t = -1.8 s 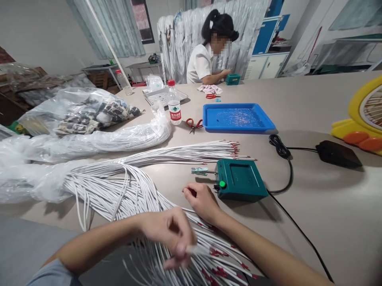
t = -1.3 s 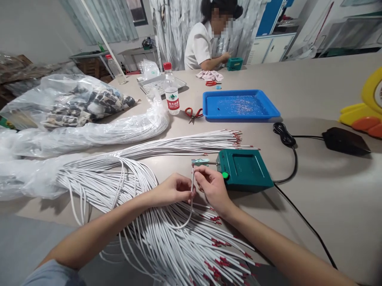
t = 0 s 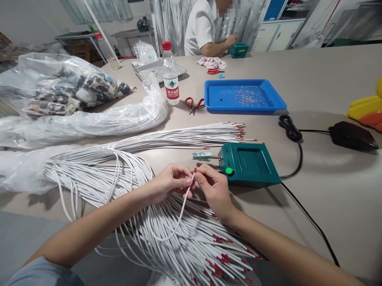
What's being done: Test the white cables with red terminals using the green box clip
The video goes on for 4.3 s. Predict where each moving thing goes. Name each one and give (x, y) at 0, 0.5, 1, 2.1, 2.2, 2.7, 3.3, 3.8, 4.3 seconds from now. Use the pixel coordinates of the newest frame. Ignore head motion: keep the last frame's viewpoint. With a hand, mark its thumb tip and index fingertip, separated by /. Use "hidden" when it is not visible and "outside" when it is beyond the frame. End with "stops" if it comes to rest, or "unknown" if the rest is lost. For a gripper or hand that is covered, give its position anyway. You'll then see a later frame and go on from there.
left hand: (195, 181)/(192, 183) (194, 185)/(191, 186) (195, 188)/(188, 186) (194, 182)/(192, 183) (194, 181)/(193, 183) (192, 176)/(191, 178) (195, 182)/(193, 182) (186, 179)/(192, 183) (189, 179)/(188, 182)
right hand: (195, 173)/(192, 181) (195, 176)/(194, 166) (194, 177)/(190, 172) (200, 176)/(192, 166) (200, 176)/(192, 167) (200, 175)/(193, 170) (194, 176)/(192, 177) (192, 184)/(198, 192) (201, 175)/(191, 167)

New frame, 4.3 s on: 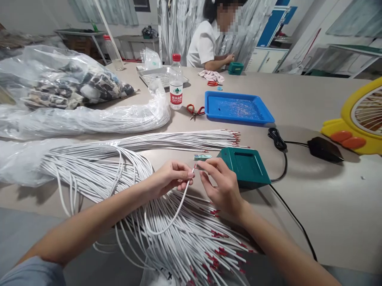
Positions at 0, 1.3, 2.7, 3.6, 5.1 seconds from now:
white cable with red terminal: (180, 207) (175, 211) (184, 195) (183, 197) outside
left hand: (195, 176)/(192, 179) (196, 180)/(192, 184) (185, 167)/(192, 160) (185, 168)/(190, 163) outside
right hand: (205, 173)/(196, 166) (203, 175)/(196, 175) (207, 163)/(209, 163) (202, 165)/(206, 169) (200, 191)/(189, 191)

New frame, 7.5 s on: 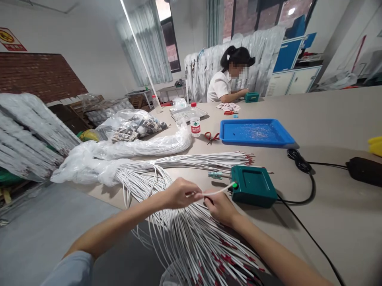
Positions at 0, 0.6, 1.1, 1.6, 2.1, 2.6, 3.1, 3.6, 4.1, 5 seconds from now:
white cable with red terminal: (212, 194) (208, 204) (204, 203) (200, 202) (203, 202) (202, 202) (204, 202) (203, 202) (204, 199) (199, 200)
left hand: (201, 196)/(199, 200) (213, 185)/(215, 194) (212, 188)/(211, 195) (210, 189)/(209, 196) (211, 193)/(207, 196) (211, 194)/(206, 196) (212, 194)/(207, 196) (211, 194)/(206, 195) (212, 187)/(209, 193) (210, 186)/(211, 192)
right hand: (207, 199)/(200, 201) (210, 187)/(207, 190) (211, 182)/(211, 186) (219, 181)/(218, 186) (212, 187)/(211, 178) (211, 188)/(209, 180) (211, 189)/(211, 186) (212, 184)/(211, 185) (211, 183)/(213, 189) (213, 185)/(212, 177)

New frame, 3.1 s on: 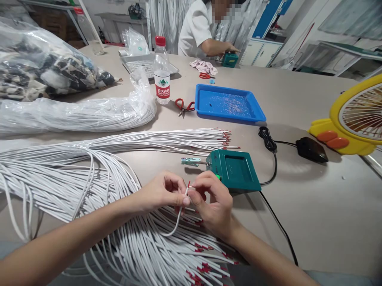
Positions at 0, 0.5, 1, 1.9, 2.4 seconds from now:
left hand: (191, 202)/(183, 201) (191, 202)/(182, 199) (192, 190)/(186, 194) stops
right hand: (190, 191)/(191, 190) (192, 187)/(191, 187) (191, 183)/(193, 191) (193, 185)/(192, 175) (194, 185)/(191, 179)

